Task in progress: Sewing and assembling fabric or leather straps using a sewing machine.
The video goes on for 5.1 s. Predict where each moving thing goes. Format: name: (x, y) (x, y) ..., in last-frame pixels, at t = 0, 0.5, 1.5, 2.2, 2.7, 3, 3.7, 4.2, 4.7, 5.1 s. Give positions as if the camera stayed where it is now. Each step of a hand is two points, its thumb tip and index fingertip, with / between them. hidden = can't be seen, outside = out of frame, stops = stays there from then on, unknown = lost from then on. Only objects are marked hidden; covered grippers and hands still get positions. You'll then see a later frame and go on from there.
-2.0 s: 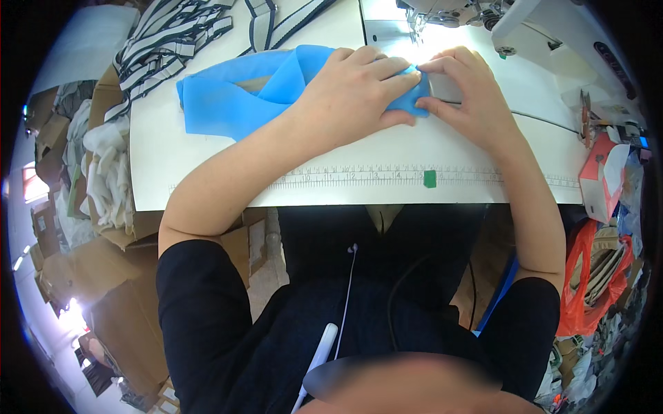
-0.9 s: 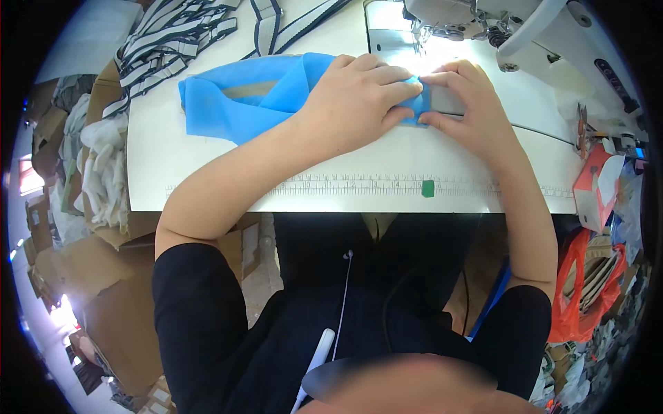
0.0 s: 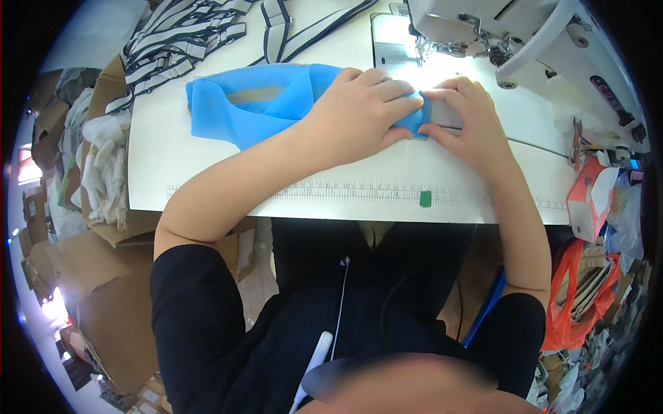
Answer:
blue-lined padded fabric piece with striped strap: (295, 101) (300, 95) (305, 79) (305, 76) (299, 75) (301, 78) (301, 76) (301, 77) (305, 77) (306, 81)
left hand: (402, 132)/(417, 104) (403, 122)/(413, 103) (411, 99)/(417, 80) (409, 100)/(413, 77) (407, 99)/(410, 79) (407, 92)/(411, 80) (403, 89)/(404, 80) (406, 90)/(412, 81) (409, 85)/(413, 77) (406, 91)/(409, 82)
right hand: (424, 128)/(429, 97) (425, 124)/(430, 93) (428, 104)/(435, 77) (427, 101)/(434, 77) (457, 106)/(434, 98) (458, 108)/(434, 102) (448, 112)/(430, 104) (452, 110)/(431, 102) (453, 107)/(435, 98) (452, 117)/(431, 105)

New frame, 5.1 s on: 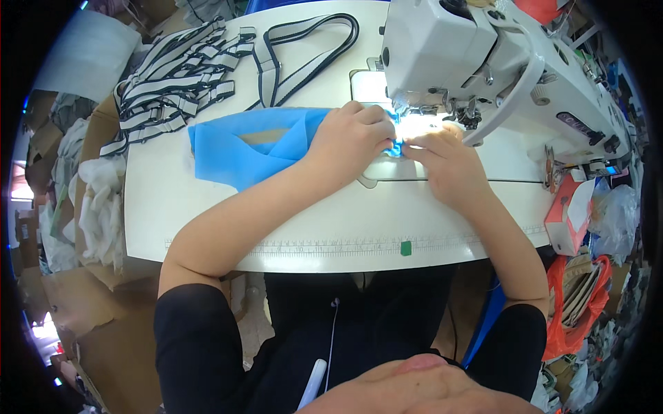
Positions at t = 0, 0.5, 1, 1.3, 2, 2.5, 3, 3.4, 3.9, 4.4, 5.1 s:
blue-lined padded fabric piece with striped strap: (292, 140) (290, 132) (288, 130) (288, 130) (289, 131) (290, 130) (286, 120) (287, 112) (283, 109) (271, 114) (279, 127)
left hand: (385, 145)/(388, 136) (385, 130)/(385, 122) (378, 135)/(385, 131) (376, 133)/(386, 131) (376, 131)/(390, 132) (378, 133)/(391, 135) (374, 128)/(387, 128) (371, 118)/(387, 115) (366, 113)/(382, 108) (363, 117)/(378, 111) (363, 156)/(373, 143)
right hand: (429, 164)/(409, 155) (441, 155)/(410, 141) (439, 149)/(411, 137) (442, 147)/(408, 140) (453, 142)/(428, 127) (446, 144)/(416, 136) (438, 139)/(411, 132) (436, 131)/(409, 124) (433, 138)/(410, 125) (444, 137)/(422, 128) (426, 156)/(403, 145)

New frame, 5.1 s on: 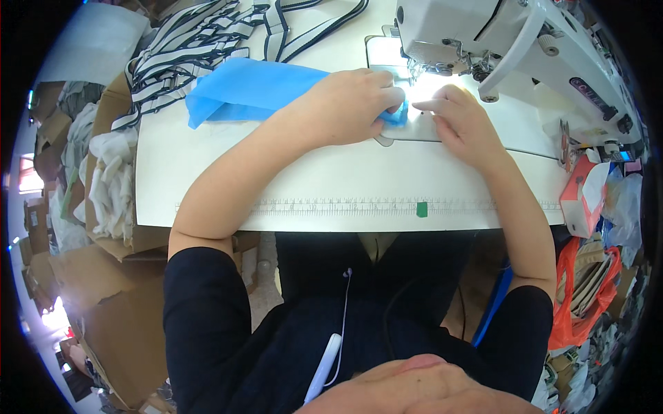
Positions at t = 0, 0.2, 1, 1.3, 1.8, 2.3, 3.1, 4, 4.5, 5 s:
blue-lined padded fabric piece with striped strap: (291, 91) (282, 94) (219, 212) (199, 193) (161, 206) (174, 282) (323, 238) (401, 212) (386, 189) (373, 172)
left hand: (375, 120)/(384, 107) (378, 129)/(381, 121) (188, 189)/(187, 188) (187, 155)/(162, 140) (101, 153)/(97, 137) (79, 218)/(47, 198) (308, 158)/(304, 98) (406, 202)/(412, 175) (347, 189)/(365, 177) (367, 119)/(370, 122)
right hand: (437, 123)/(414, 111) (426, 130)/(411, 110) (415, 139)/(405, 129) (377, 150)/(360, 135) (311, 312)/(273, 300) (228, 299)/(221, 212) (387, 198)/(341, 162) (563, 169)/(485, 97) (560, 181)/(504, 116) (528, 166)/(519, 148)

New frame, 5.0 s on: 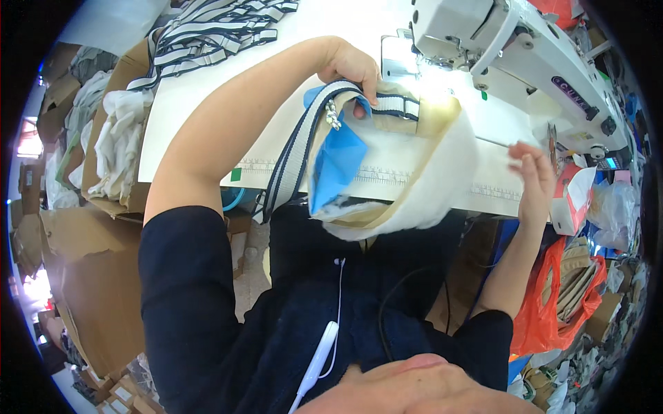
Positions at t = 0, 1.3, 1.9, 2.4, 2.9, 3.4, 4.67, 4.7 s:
blue-lined padded fabric piece with striped strap: (373, 155) (364, 157) (361, 156) (359, 158) (358, 160) (356, 155) (362, 152) (361, 152)
left hand: (373, 107)/(374, 111) (390, 115)/(405, 109) (388, 119)/(407, 113) (387, 121)/(409, 112) (384, 123)/(406, 110) (392, 113)/(414, 104) (394, 104)/(404, 97) (394, 105)/(403, 98)
right hand: (514, 157)/(507, 143) (439, 132)/(431, 121) (430, 136)/(424, 125) (424, 161)/(419, 151) (415, 155)/(415, 141) (441, 122)/(430, 108) (438, 136)/(435, 123) (438, 136)/(436, 124)

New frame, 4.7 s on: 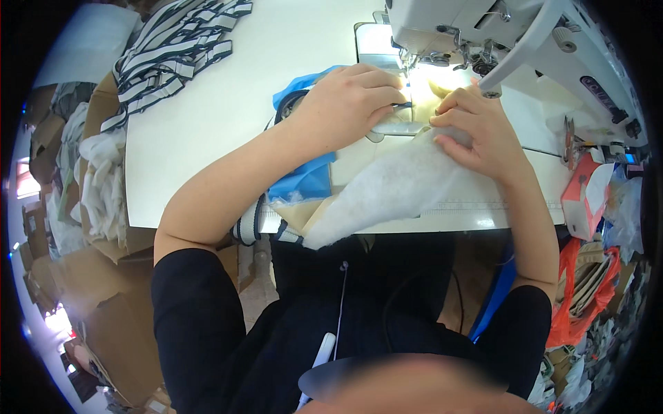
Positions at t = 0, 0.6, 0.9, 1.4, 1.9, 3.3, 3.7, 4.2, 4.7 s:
blue-lined padded fabric piece with striped strap: (354, 168) (352, 163) (356, 159) (353, 158) (355, 142) (361, 132) (361, 132) (358, 161) (360, 165)
left hand: (388, 108)/(398, 98) (388, 103)/(397, 94) (393, 97)/(400, 88) (392, 96)/(396, 89) (391, 76)/(396, 68) (385, 72)/(396, 62) (375, 74)/(388, 67) (379, 104)/(400, 100) unknown
right hand: (444, 140)/(441, 125) (433, 137)/(429, 111) (434, 130)/(432, 107) (433, 131)/(430, 109) (436, 109)/(429, 87) (443, 110)/(442, 90) (438, 104)/(440, 86) (425, 131)/(432, 98) (432, 119)/(437, 98)

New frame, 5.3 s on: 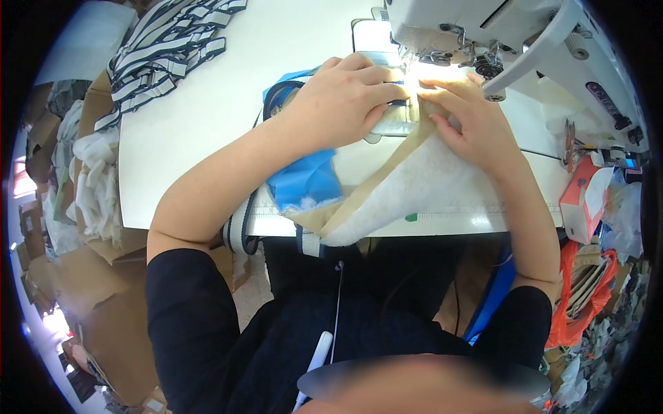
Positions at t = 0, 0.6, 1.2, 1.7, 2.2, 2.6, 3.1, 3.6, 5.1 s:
blue-lined padded fabric piece with striped strap: (354, 164) (356, 166) (357, 163) (355, 154) (354, 151) (354, 146) (352, 140) (352, 137) (355, 134)
left hand: (379, 103)/(396, 94) (379, 106)/(397, 96) (382, 105)/(398, 95) (384, 94)/(395, 88) (382, 90)/(395, 85) (386, 85)/(395, 80) (386, 76)/(392, 70) (383, 70)/(391, 63) (386, 60)/(393, 50)
right hand: (438, 115)/(430, 100) (438, 115)/(430, 103) (438, 115)/(427, 104) (441, 109)/(427, 100) (438, 108)/(425, 98) (439, 101)/(426, 89) (440, 93)/(427, 72) (431, 86)/(433, 79) (406, 184)/(386, 116)

